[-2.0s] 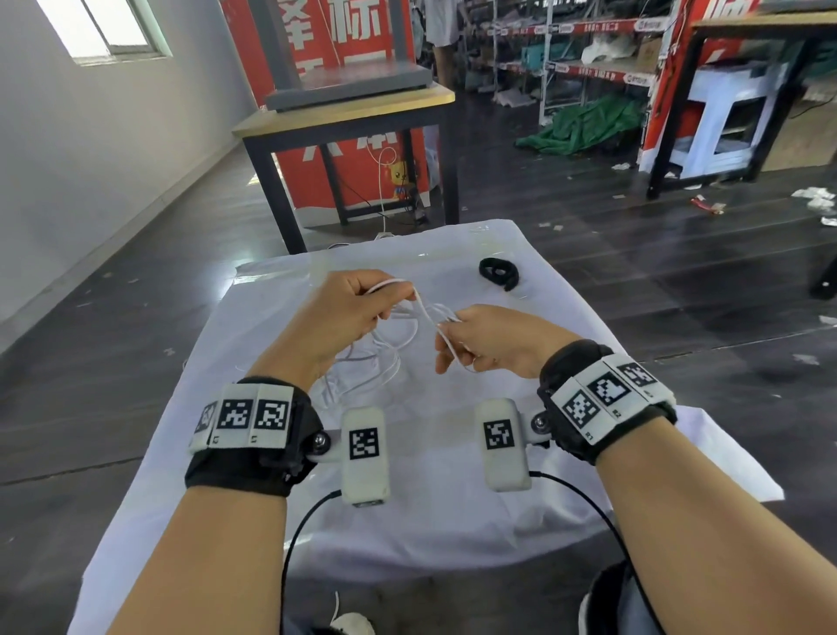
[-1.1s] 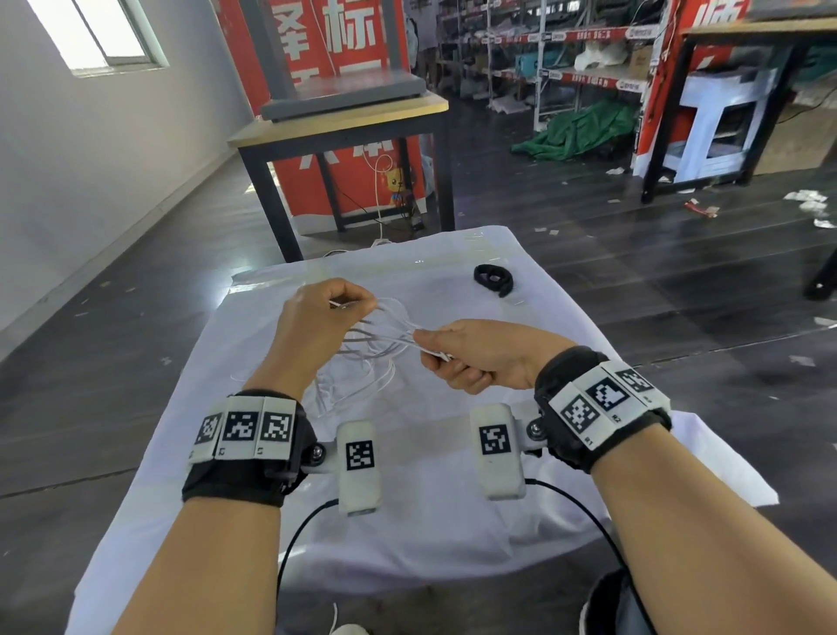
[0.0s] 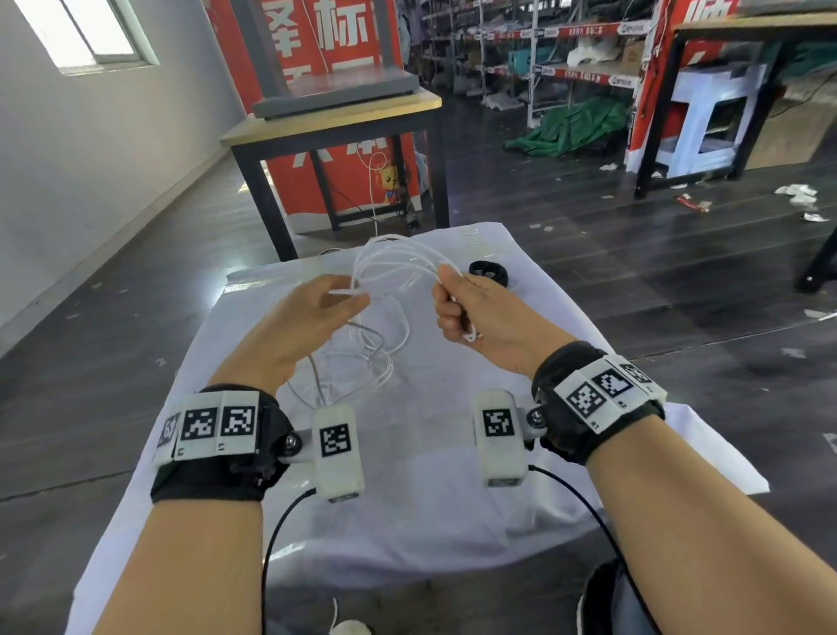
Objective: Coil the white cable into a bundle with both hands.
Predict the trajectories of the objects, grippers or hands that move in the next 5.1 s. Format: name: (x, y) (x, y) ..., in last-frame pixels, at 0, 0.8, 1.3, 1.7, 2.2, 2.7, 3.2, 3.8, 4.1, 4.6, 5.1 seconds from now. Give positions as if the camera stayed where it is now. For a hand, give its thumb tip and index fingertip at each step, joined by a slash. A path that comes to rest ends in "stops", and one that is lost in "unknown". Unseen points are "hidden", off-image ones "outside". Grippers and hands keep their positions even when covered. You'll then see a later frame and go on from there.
white cable: (399, 266) (455, 256) (460, 247) (464, 257) (486, 256) (433, 262) (398, 269) (374, 288) (368, 289) (367, 276) (370, 304)
left hand: (365, 296)/(361, 287) (378, 298)/(390, 332) (350, 275)/(298, 242) (315, 244)/(344, 265) (362, 351)/(402, 368) (321, 254)/(315, 222) (394, 296)/(367, 267) (304, 236)/(348, 257) (329, 238)/(331, 253) (326, 235)/(376, 252) (329, 257)/(357, 268)
right hand: (442, 262)/(445, 295) (501, 253)/(489, 272) (511, 252)/(497, 273) (509, 267)/(495, 280) (523, 264)/(507, 277) (463, 274)/(461, 300) (436, 271)/(439, 304) (408, 299)/(422, 335) (407, 310)/(416, 345) (415, 301)/(396, 297) (414, 310)/(410, 348)

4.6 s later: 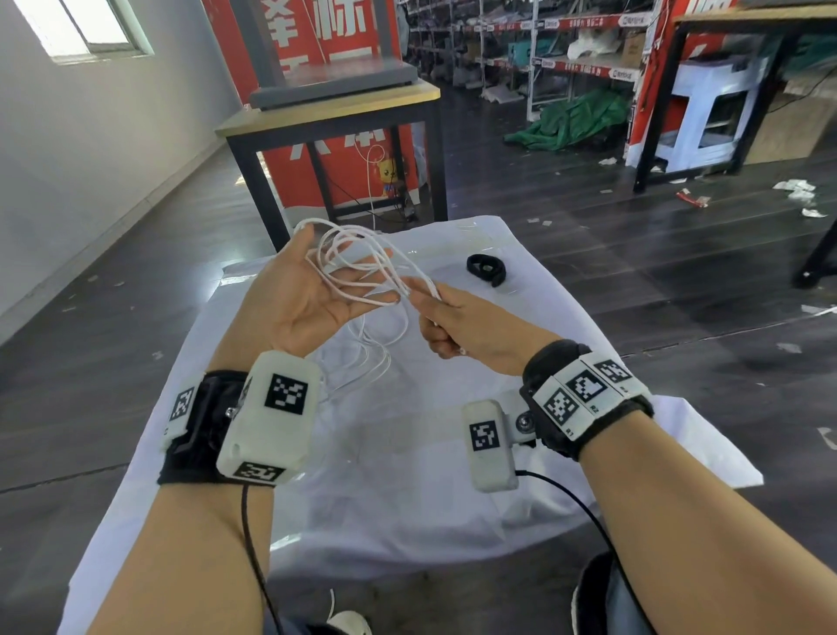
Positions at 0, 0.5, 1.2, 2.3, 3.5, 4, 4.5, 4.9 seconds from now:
white cable: (364, 268) (366, 296) (372, 291) (372, 306) (358, 325) (364, 326) (360, 326) (374, 337)
left hand: (322, 226)/(373, 244) (325, 249)/(354, 260) (353, 259)/(359, 258) (336, 263)/(352, 261) (319, 270)/(336, 260) (323, 271)/(338, 264) (320, 269)/(332, 260) (361, 269)/(381, 260)
right hand: (413, 294)/(393, 290) (412, 303)/(407, 341) (417, 293)/(422, 330) (395, 309)/(386, 324) (411, 304)/(402, 324) (418, 326)/(414, 316) (392, 337)/(394, 317) (405, 302)/(391, 313)

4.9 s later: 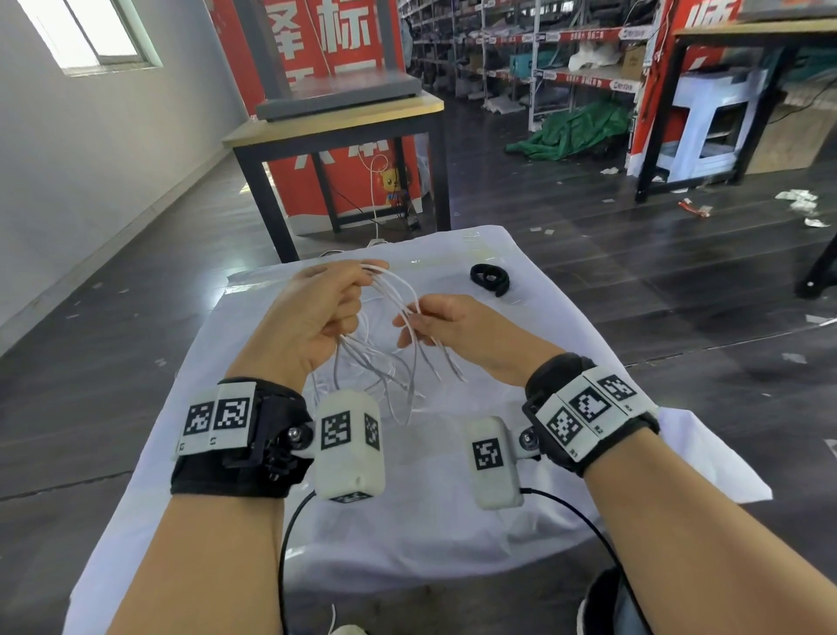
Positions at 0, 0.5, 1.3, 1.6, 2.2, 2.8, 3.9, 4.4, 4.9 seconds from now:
white cable: (379, 347) (379, 341) (383, 349) (387, 349) (391, 354) (388, 351) (374, 341) (371, 328) (369, 322)
left hand: (367, 279)/(387, 270) (360, 280)/(378, 273) (376, 275)/(391, 283) (379, 264)/(389, 288) (386, 261)/(395, 293) (400, 291)/(396, 297) (330, 240)/(337, 264) (307, 236)/(320, 259) (297, 235)/(308, 255)
right hand: (410, 312)/(395, 323) (421, 300)/(408, 296) (403, 311)/(408, 321) (403, 302)/(405, 298) (398, 315)/(393, 312) (414, 294)/(411, 309) (388, 340)/(391, 354) (381, 323)/(390, 344) (379, 339)/(385, 369)

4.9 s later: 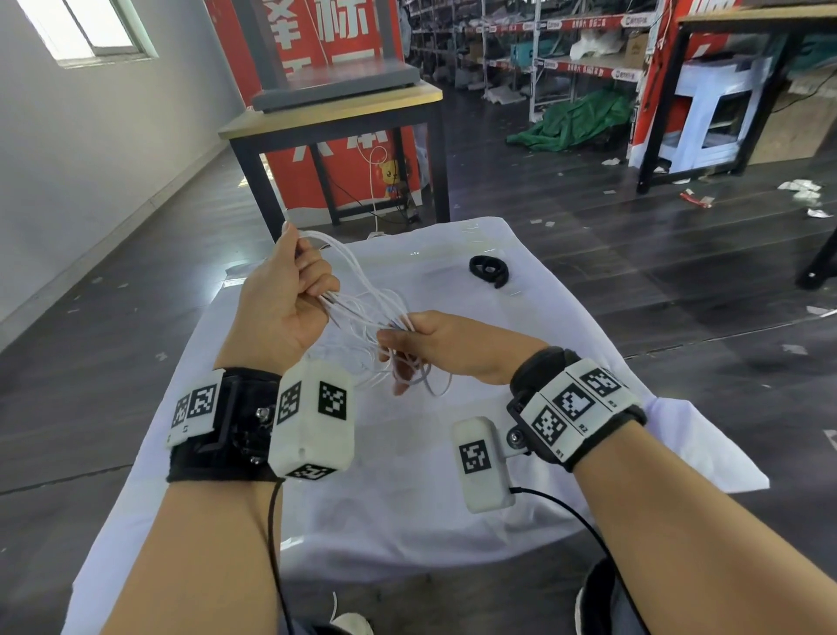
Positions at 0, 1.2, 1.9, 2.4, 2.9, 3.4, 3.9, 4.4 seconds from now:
white cable: (366, 314) (370, 323) (355, 321) (355, 316) (385, 329) (363, 319) (380, 310) (372, 298)
left hand: (292, 226)/(304, 247) (306, 237)/(321, 258) (272, 227)/(287, 257) (278, 217)/(293, 251) (341, 216)/(359, 257) (305, 217)/(316, 259) (322, 205)/(336, 251) (291, 211)/(310, 241)
right hand: (376, 331)/(383, 361) (382, 356)/(375, 363) (413, 344)/(394, 349) (391, 340)/(395, 316) (383, 297)/(384, 301) (418, 286)/(417, 283) (367, 344)/(378, 304) (369, 334)/(374, 341)

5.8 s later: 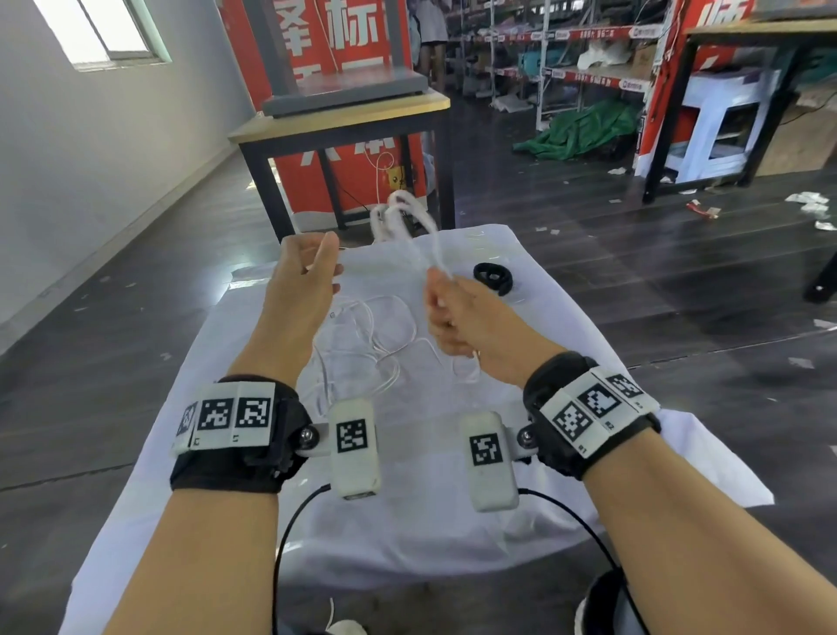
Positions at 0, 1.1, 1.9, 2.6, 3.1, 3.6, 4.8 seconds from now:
white cable: (421, 242) (481, 247) (387, 309) (389, 297) (393, 290) (463, 251) (502, 228)
left hand: (331, 236)/(336, 241) (421, 345)/(430, 345) (377, 270)/(361, 282) (372, 235)/(366, 242) (376, 222)/(379, 224) (382, 326)/(386, 307) (321, 305)/(315, 287)
right hand: (423, 276)/(434, 310) (489, 262)/(487, 292) (410, 310)/(429, 351) (411, 302)/(426, 341) (410, 308)/(407, 336) (466, 256)/(461, 278) (511, 230)/(495, 253)

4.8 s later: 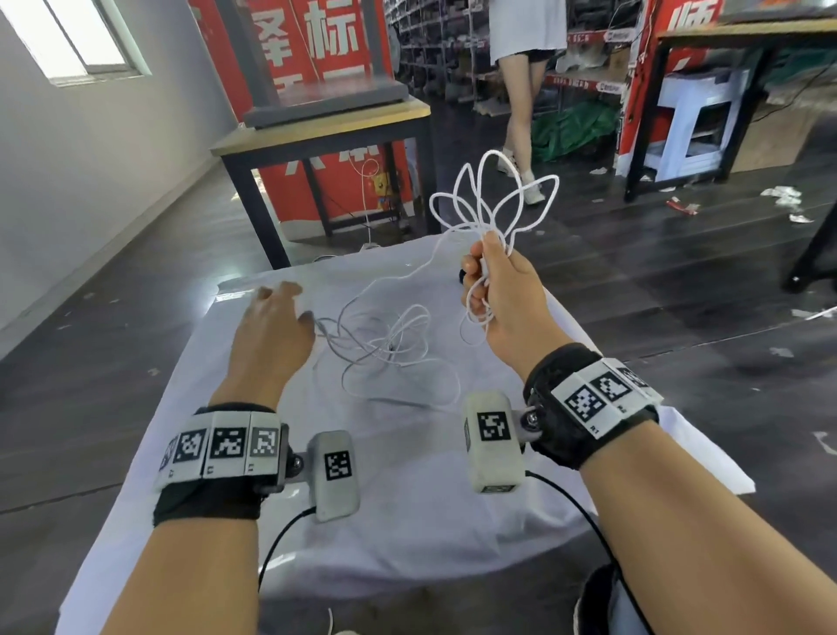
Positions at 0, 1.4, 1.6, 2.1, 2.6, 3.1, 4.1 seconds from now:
white cable: (481, 233) (452, 273) (429, 286) (389, 286) (399, 258) (379, 286) (463, 258)
left hand: (307, 315)/(301, 298) (337, 301)/(347, 282) (364, 264)/(369, 256) (316, 259)/(318, 262) (314, 219)/(341, 233) (338, 235)/(348, 233) (405, 328)/(417, 310)
right hand: (491, 235)/(476, 258) (458, 267)/(453, 285) (434, 286)/(434, 308) (405, 299)/(396, 326) (413, 273)/(404, 300) (392, 312)/(383, 331) (455, 257)/(446, 274)

